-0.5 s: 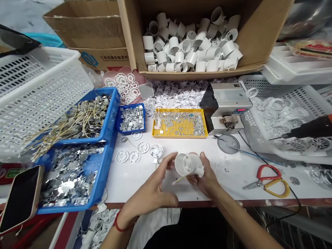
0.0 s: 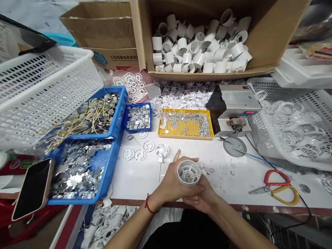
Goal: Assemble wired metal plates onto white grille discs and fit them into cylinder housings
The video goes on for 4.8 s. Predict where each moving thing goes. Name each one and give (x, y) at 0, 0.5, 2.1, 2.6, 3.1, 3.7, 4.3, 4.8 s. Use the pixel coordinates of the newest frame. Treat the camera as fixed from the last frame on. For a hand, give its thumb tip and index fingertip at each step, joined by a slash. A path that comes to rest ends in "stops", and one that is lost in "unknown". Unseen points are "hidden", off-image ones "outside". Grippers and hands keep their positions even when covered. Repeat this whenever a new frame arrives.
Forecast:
white cylinder housing with wire: (189, 174) (188, 174) (169, 157) stops
white grille disc: hidden hidden hidden hidden (244, 121) (191, 164) (195, 161) (186, 160)

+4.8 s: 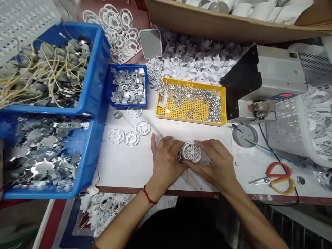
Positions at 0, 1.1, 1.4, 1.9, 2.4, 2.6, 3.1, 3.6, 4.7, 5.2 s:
white cylinder housing with wire: (180, 157) (180, 157) (177, 157) (172, 158) (168, 158) (169, 159) (173, 159) (165, 160) (163, 164) (166, 165)
white fan impeller insert: hidden hidden hidden hidden hidden hidden (172, 159) hidden (165, 163) hidden
white grille disc: hidden (314, 109) (218, 152) (188, 162) (181, 163) (177, 161) (186, 154) (210, 148) stops
left hand: (185, 156)/(185, 145) (191, 148)/(184, 134) (211, 161)/(208, 150) (179, 169)/(177, 154) (175, 165)/(165, 143) (174, 165)/(165, 143) (176, 169)/(165, 147) (157, 158)/(159, 155) (170, 174)/(155, 152) (151, 156)/(161, 150)
right hand: (186, 158)/(192, 143) (315, 108)/(305, 113) (240, 153)/(221, 147) (193, 173)/(181, 152) (183, 170)/(178, 153) (178, 167)/(172, 151) (184, 163)/(183, 145) (207, 159)/(214, 141) (168, 170)/(173, 150) (173, 176)/(170, 155)

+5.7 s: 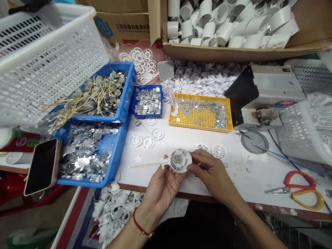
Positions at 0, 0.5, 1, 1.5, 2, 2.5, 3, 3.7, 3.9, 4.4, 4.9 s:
white cylinder housing with wire: (180, 161) (182, 166) (192, 170) (197, 185) (198, 192) (200, 196) (205, 223) (219, 239) (219, 237) (181, 177) (176, 161)
white grille disc: (219, 151) (219, 151) (219, 151) (219, 151) (219, 151) (219, 151) (219, 151) (219, 151) (219, 151) (219, 151) (233, 152)
left hand: (171, 160)/(174, 149) (181, 164)/(192, 167) (194, 188)/(184, 162) (194, 198)/(190, 173) (196, 209)/(193, 183) (199, 215)/(196, 187) (206, 248)/(202, 213) outside/(215, 229) outside/(214, 227) (179, 182)/(185, 179) (164, 167)/(173, 159)
right hand: (185, 165)/(180, 156) (184, 172)/(185, 164) (194, 189)/(189, 154) (202, 206)/(191, 169) (205, 212)/(192, 177) (207, 218)/(194, 182) (208, 238)/(199, 207) outside/(212, 221) outside/(213, 219) (220, 178)/(224, 151) (226, 160)/(229, 144)

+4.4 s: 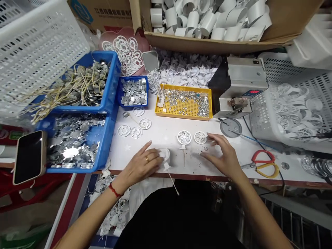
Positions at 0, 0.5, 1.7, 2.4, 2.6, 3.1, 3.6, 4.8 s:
white cylinder housing with wire: (163, 159) (160, 147) (159, 144) (158, 140) (158, 140) (165, 147) stops
white fan impeller insert: hidden (160, 145) (159, 143) (163, 145) (164, 146) (166, 147) hidden hidden
white grille disc: (200, 138) (209, 136) (199, 155) (173, 153) (175, 156) (176, 150) (164, 146) (165, 145)
left hand: (162, 165)/(167, 161) (149, 153)/(156, 146) (172, 151)/(162, 136) (178, 164)/(168, 140) (179, 169)/(168, 140) (169, 154)/(164, 139) (166, 151)/(164, 140) (170, 150)/(165, 138)
right hand: (197, 158)/(200, 136) (203, 143)/(206, 130) (199, 162)/(202, 145) (177, 149)/(172, 153) (176, 163)/(172, 144) (176, 158)/(177, 139) (163, 151)/(164, 138) (181, 149)/(182, 132)

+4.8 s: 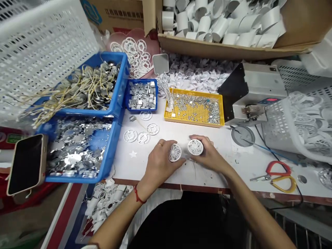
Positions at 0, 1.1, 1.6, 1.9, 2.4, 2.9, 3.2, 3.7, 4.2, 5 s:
white cylinder housing with wire: (175, 154) (173, 160) (174, 162) (174, 162) (174, 162) (174, 162) (172, 162) (171, 170) (171, 170) (176, 161)
white cylinder housing with wire: (195, 149) (187, 151) stops
shiny star-shaped metal plate: hidden hidden hidden hidden (162, 179) (192, 164) (172, 162) (171, 169) (171, 169) (176, 160)
left hand: (182, 159)/(176, 144) (177, 175)/(175, 156) (91, 141)/(84, 136) (84, 150)/(79, 144) (162, 174)/(159, 155) (173, 179)/(163, 151) (174, 169)/(168, 150) (126, 154)/(126, 146) (88, 143)/(86, 134) (186, 176)/(186, 141)
right hand: (193, 157)/(194, 139) (192, 161)/(179, 147) unknown

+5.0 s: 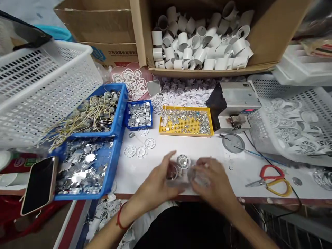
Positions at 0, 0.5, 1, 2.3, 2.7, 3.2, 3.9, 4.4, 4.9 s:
white cylinder housing with wire: (172, 172) (178, 167) hidden (185, 169) (185, 169) (185, 169) (185, 172) stops
shiny star-shaped metal plate: (199, 178) (184, 161) (184, 159) (194, 163) stops
thin blue brush: (255, 154) (255, 154) (255, 154) (256, 152) (249, 154) (248, 151) (227, 171) (215, 170) (212, 169)
left hand: (180, 186)/(178, 153) (181, 166)/(180, 155) (183, 165)/(184, 158) (191, 164)/(190, 158) (191, 163)/(191, 158) (192, 164)/(191, 159) (197, 171)/(188, 158) stops
right hand: (192, 177)/(188, 170) (183, 163)/(183, 162) (195, 161)/(192, 155) (264, 159)/(256, 155) (258, 159)/(251, 159) (253, 153)/(245, 154) (238, 173)/(227, 175) (217, 171)/(212, 175) (211, 170)/(211, 177)

